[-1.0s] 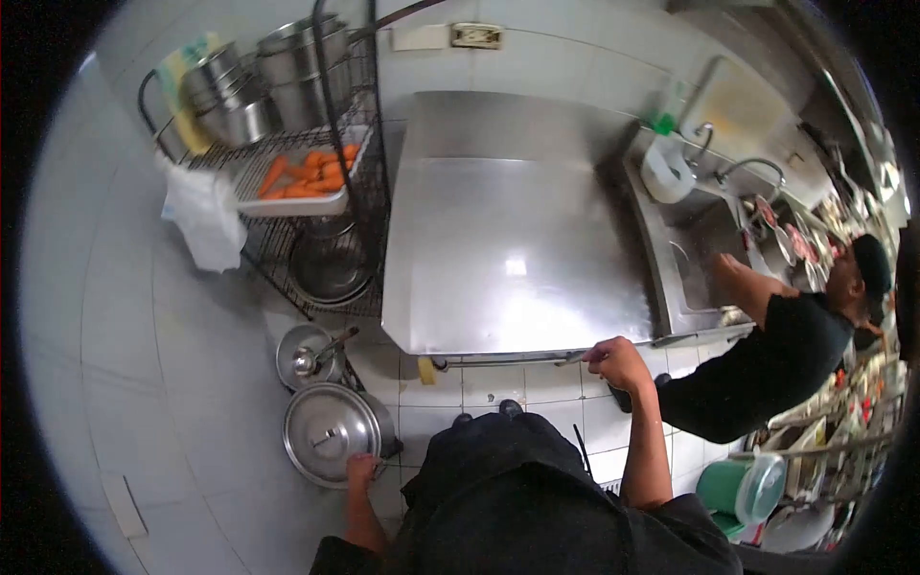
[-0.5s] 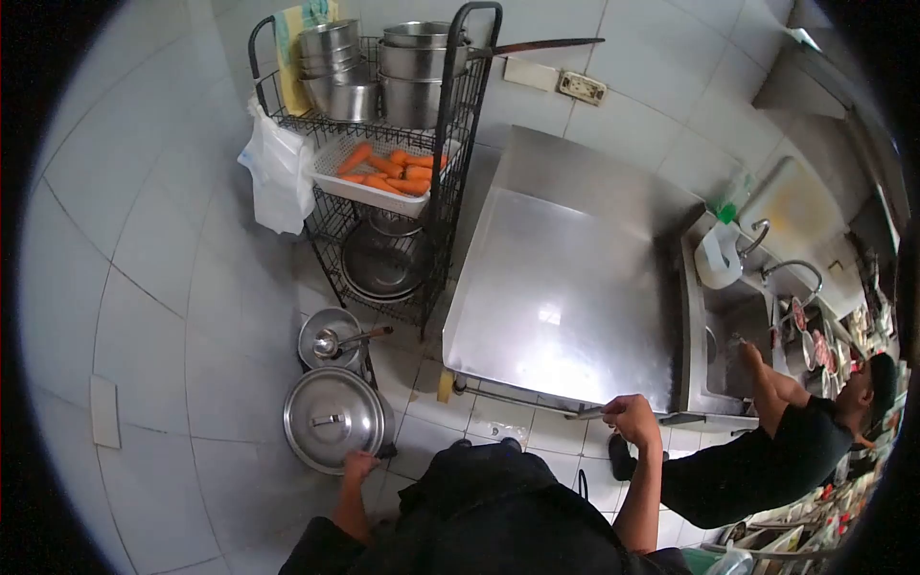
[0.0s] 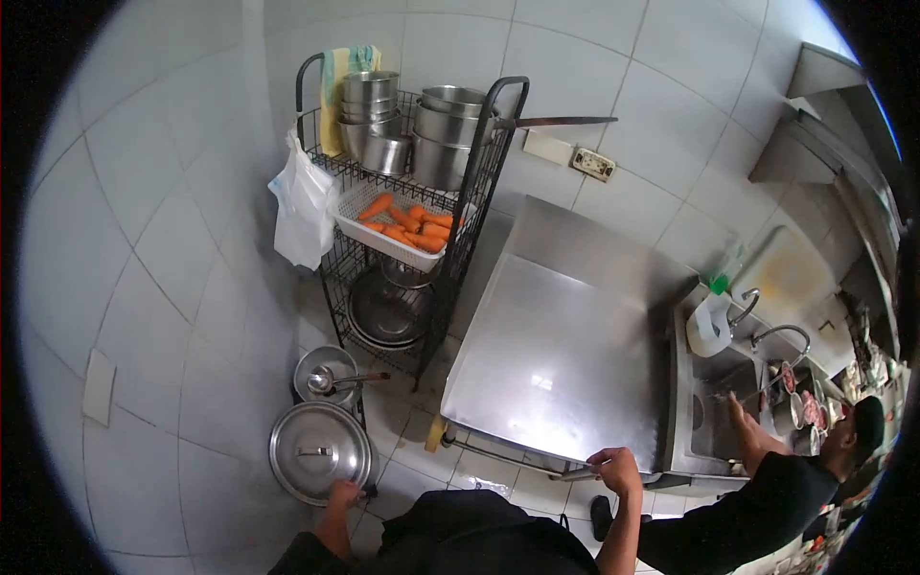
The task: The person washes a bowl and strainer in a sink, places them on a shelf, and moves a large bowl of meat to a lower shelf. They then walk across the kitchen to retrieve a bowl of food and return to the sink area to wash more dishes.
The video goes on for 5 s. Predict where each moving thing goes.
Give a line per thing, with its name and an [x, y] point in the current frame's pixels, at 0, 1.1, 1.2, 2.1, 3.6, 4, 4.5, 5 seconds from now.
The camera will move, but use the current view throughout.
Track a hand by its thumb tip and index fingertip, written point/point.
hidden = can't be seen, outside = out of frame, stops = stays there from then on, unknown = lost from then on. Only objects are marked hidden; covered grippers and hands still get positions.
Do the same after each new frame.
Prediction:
left hand: [363, 496]/[354, 487] [391, 462]/[387, 461] [396, 461]/[393, 460] [466, 471]/[467, 473] [658, 505]/[646, 504] [714, 522]/[703, 519] [735, 513]/[730, 512] [709, 566]/[703, 566]
right hand: [594, 465]/[592, 458] [606, 466]/[599, 457] [611, 469]/[601, 457] [683, 469]/[680, 464] outside outside [726, 568]/[722, 565] [753, 539]/[749, 538]

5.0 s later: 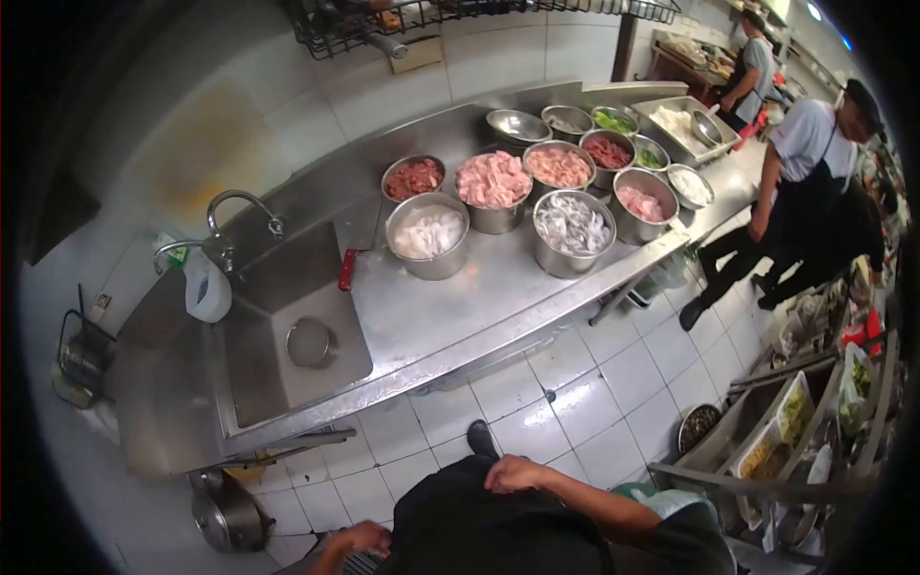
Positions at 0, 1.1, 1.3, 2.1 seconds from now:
empty shallow steel bowl: [517, 126] [517, 126] [517, 126] [437, 140]
left hand: [392, 545]/[392, 543] [509, 192]/[499, 194] [515, 131]/[500, 138] [405, 164]/[402, 164]
right hand: [498, 485]/[487, 484] [617, 145]/[612, 141] [629, 141]/[625, 139] [592, 166]/[587, 163]

